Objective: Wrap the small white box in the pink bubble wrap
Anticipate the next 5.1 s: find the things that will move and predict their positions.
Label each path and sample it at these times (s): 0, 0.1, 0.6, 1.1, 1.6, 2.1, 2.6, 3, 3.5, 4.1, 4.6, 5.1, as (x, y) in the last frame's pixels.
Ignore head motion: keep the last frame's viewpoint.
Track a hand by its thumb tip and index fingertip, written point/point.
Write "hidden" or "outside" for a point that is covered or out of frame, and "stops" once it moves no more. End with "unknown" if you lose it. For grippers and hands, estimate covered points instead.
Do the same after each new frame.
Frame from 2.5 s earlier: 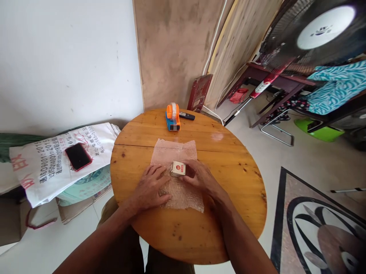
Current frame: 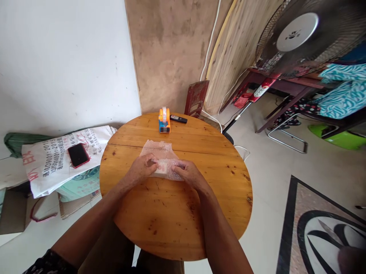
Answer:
pink bubble wrap sheet: (161, 161) (162, 160) (164, 160) (164, 158) (163, 159) (161, 160) (166, 158) (168, 158) (169, 157) (171, 164) (169, 163) (166, 160)
left hand: (157, 165)/(157, 164) (158, 165)/(158, 164) (159, 167)/(159, 167) (159, 164)/(159, 160) (146, 165)/(147, 158) (147, 167)/(144, 164) (156, 163)/(150, 165) (160, 166)/(157, 168) (159, 173)/(162, 175) (158, 172)/(163, 174) stops
right hand: (173, 167)/(175, 172) (175, 169)/(177, 173) (179, 173)/(178, 168) (160, 175)/(161, 172) (158, 174)/(158, 168) (159, 173)/(154, 167) (161, 174)/(155, 167) (160, 174)/(159, 157) (165, 177)/(162, 157) (182, 173)/(186, 173) (177, 172)/(182, 177) (165, 164)/(171, 170)

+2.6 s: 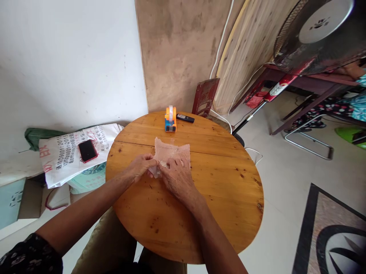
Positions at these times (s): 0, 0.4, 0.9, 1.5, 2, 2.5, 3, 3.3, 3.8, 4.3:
pink bubble wrap sheet: (171, 158) (173, 157) (174, 157) (175, 164) (174, 163) (170, 159) (168, 157) (168, 157) (169, 158) (171, 160)
left hand: (160, 162)/(154, 163) (164, 165)/(161, 167) (162, 172)/(166, 175) (162, 171)/(166, 174) (163, 171)/(167, 173) (163, 171)/(169, 174) (162, 171)/(168, 162) (161, 171)/(168, 154) (165, 169)/(169, 160) (165, 171)/(172, 158)
right hand: (164, 173)/(159, 166) (164, 173)/(163, 157) (168, 176)/(166, 156) (186, 173)/(191, 174) (181, 172)/(187, 178) (170, 163)/(175, 169) (167, 174)/(163, 172) (167, 175)/(163, 170) (172, 171)/(164, 172) (183, 147)/(179, 144)

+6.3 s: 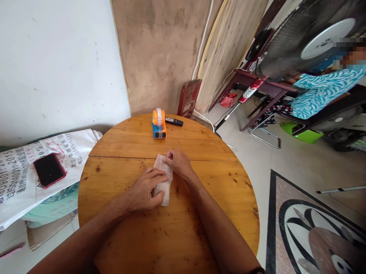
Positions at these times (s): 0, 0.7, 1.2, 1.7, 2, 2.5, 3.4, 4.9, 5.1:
pink bubble wrap sheet: (164, 178) (164, 178) (164, 177) (164, 177) (163, 177) (163, 177) (163, 176) (162, 198) (160, 198)
left hand: (160, 192)/(169, 180) (160, 191)/(169, 181) (160, 191)/(170, 181) (160, 191)/(168, 180) (160, 191)/(167, 185) (158, 190)/(163, 171) (160, 191)/(168, 184) (159, 189)/(158, 190) (157, 191)/(158, 191)
right hand: (166, 159)/(168, 160) (167, 158)/(170, 162) (167, 158)/(171, 158) (164, 159)/(167, 160) (164, 159)/(168, 161) (164, 157)/(166, 159) (164, 158)/(168, 160) (166, 197)/(160, 198) (164, 202)/(158, 203)

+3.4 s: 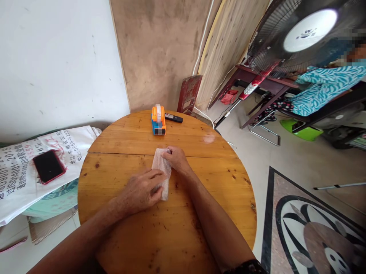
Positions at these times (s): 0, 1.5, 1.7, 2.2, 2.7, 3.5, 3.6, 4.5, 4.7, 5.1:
small white box: hidden hidden hidden hidden (162, 187) (165, 184) (162, 181) (166, 182) (166, 183) (165, 179)
pink bubble wrap sheet: (162, 172) (161, 193) (159, 193) (157, 192) (162, 182) (165, 182) (162, 178) (166, 179) (166, 182) (165, 178)
left hand: (159, 186)/(168, 180) (158, 185)/(157, 185) (156, 187)/(157, 186) (153, 192)/(164, 180) (164, 177)/(164, 176) (166, 188)/(171, 172) (164, 185)/(168, 168) (168, 194)/(171, 165) (170, 194)/(173, 168) (166, 187)/(169, 167)
right hand: (163, 154)/(167, 156) (165, 193)/(159, 193) (163, 197)/(157, 198) (163, 201)/(152, 199) (167, 174)/(165, 168) (167, 186)/(172, 159) (171, 182)/(175, 162) (164, 194)/(164, 176) (164, 193)/(162, 178) (165, 188)/(165, 170)

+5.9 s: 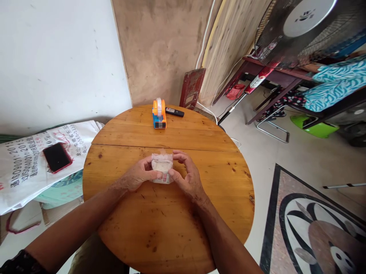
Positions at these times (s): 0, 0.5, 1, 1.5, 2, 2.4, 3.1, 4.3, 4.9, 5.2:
small white box: (162, 170) (162, 172) (161, 172) (164, 178) (165, 181) (164, 180) (161, 177) (158, 173) (159, 173) (162, 172)
pink bubble wrap sheet: (162, 168) (162, 172) (161, 171) (164, 177) (165, 181) (164, 180) (160, 176) (157, 174) (158, 173) (161, 174)
left hand: (163, 174)/(167, 159) (162, 175)/(166, 166) (162, 174)/(166, 165) (166, 182)/(170, 172) (167, 186)/(171, 176) (167, 184)/(169, 174) (164, 172)/(165, 168) (158, 167)/(163, 164) stops
right hand: (170, 169)/(172, 158) (166, 176)/(162, 163) (164, 172)/(163, 165) (171, 165)/(167, 164) (174, 164)/(173, 166) (172, 168)/(169, 171) (165, 171)/(159, 172) (164, 172)/(160, 172) (166, 173)/(161, 172) (170, 169)/(167, 161)

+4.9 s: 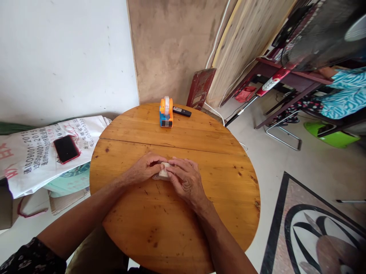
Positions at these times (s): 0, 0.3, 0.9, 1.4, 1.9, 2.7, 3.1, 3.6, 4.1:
right hand: (171, 172)/(166, 170) (175, 168)/(172, 159) (178, 167)/(174, 160) (172, 173)/(170, 167) (170, 170)/(167, 171) (172, 167)/(169, 171) (172, 167)/(169, 171) (178, 164)/(176, 160) (178, 167)/(176, 162)

